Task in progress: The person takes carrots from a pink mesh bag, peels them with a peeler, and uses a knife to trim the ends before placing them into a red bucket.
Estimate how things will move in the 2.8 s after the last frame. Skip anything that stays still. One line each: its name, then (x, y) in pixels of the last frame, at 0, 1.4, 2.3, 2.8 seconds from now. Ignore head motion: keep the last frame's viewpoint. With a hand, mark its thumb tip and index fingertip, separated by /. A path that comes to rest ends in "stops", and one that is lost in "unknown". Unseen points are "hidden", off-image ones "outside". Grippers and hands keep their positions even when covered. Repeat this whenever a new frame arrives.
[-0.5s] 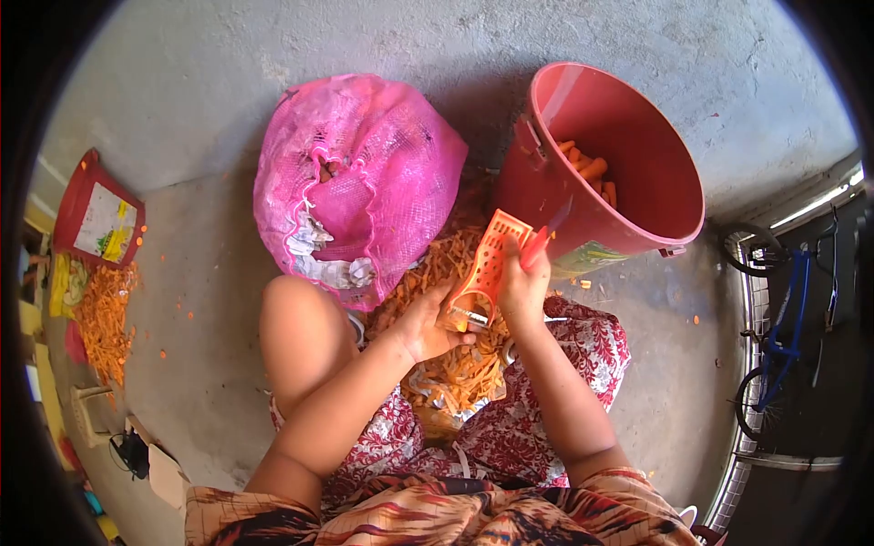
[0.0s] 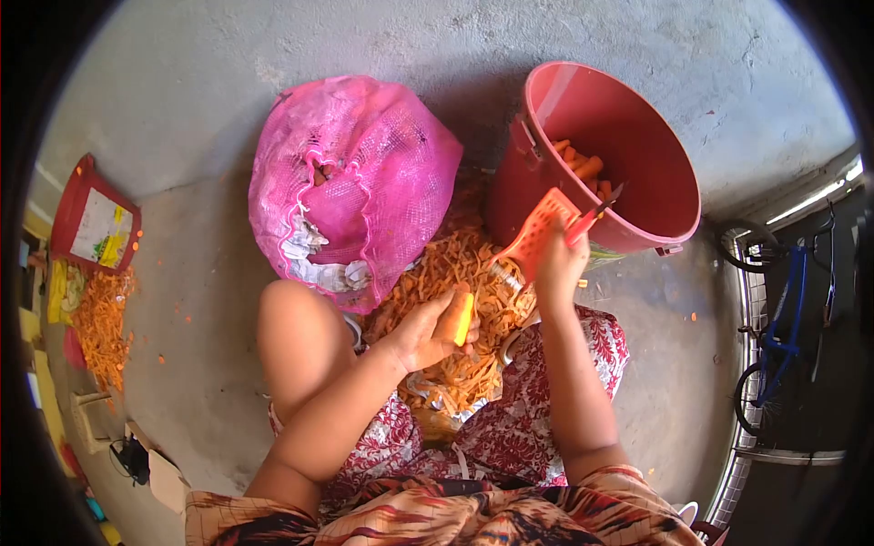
orange plastic peeler: (534, 240) (530, 236) (500, 268) (490, 263)
red-handled knife: (591, 217) (576, 220) (555, 241) (542, 236)
left hand: (453, 289)/(481, 299) (461, 296)/(480, 322) (448, 285)/(471, 298) (452, 283)/(472, 296)
right hand: (557, 215)/(552, 221) (549, 218)/(546, 222) (522, 236)/(515, 245) (511, 237)/(506, 238)

